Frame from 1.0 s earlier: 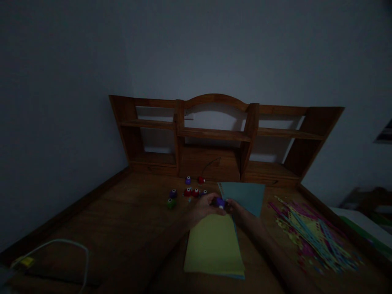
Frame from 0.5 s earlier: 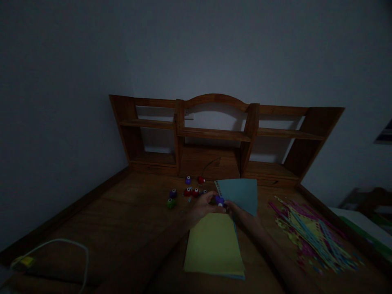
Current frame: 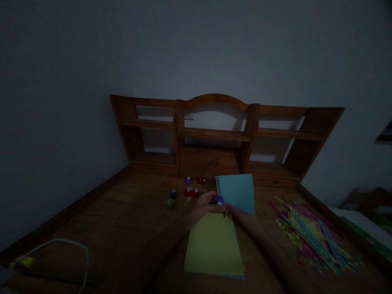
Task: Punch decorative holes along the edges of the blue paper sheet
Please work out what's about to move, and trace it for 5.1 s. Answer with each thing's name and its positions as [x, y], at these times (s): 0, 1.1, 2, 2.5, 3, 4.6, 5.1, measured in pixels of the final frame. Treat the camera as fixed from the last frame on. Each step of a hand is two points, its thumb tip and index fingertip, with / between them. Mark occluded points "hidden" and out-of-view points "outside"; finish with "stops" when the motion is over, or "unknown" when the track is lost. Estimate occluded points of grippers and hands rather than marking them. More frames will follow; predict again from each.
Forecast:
right hand: [228, 203]/[229, 213] [227, 205]/[228, 214] [226, 205]/[228, 214] [226, 205]/[228, 215] [232, 199]/[233, 202] unknown

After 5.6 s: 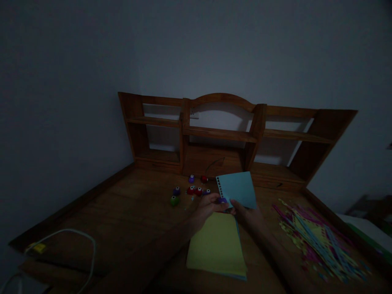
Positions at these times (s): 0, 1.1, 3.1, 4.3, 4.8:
blue paper sheet: [237, 189] [236, 188] [245, 185] stops
purple craft punch: hidden hidden [217, 191] [215, 188] [222, 198]
left hand: [230, 205]/[227, 202] [228, 204]/[226, 201] [215, 189]/[216, 188] [218, 187]/[217, 187] [227, 202]/[225, 194]
right hand: [234, 201]/[235, 200] [232, 201]/[234, 206] [240, 197]/[242, 203] stops

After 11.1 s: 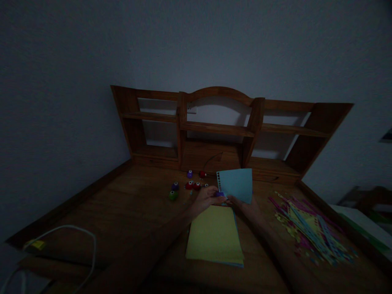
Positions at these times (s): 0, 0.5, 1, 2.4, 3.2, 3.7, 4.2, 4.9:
blue paper sheet: [236, 184] [236, 185] [236, 184] [234, 181] [235, 184] [234, 182] [241, 178] [250, 175]
right hand: [231, 196]/[233, 192] [231, 196]/[233, 194] [230, 197]/[232, 192] [229, 198]/[228, 199] [230, 196]/[231, 198] [231, 195]/[232, 200] [234, 192]/[234, 195] [241, 188]/[241, 195]

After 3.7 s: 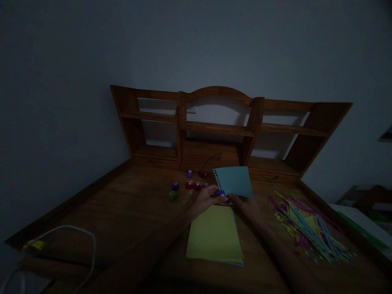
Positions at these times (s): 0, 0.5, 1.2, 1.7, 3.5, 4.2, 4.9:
blue paper sheet: [234, 181] [240, 178] [249, 174] [251, 174] [250, 175] [240, 178] [240, 177]
red craft punch: [189, 185] [189, 185] [189, 185] [189, 185] [189, 185] [209, 182] [212, 187]
left hand: [227, 199]/[223, 194] [229, 204]/[225, 195] [227, 201]/[223, 197] [224, 198]/[221, 200] [190, 185]/[191, 181] [215, 186]/[213, 175] [219, 193]/[215, 186]
right hand: [231, 194]/[231, 200] [234, 191]/[234, 195] [241, 187]/[241, 194] [241, 186]/[241, 194] [240, 187]/[241, 195] [234, 191]/[235, 198] [235, 191]/[235, 196]

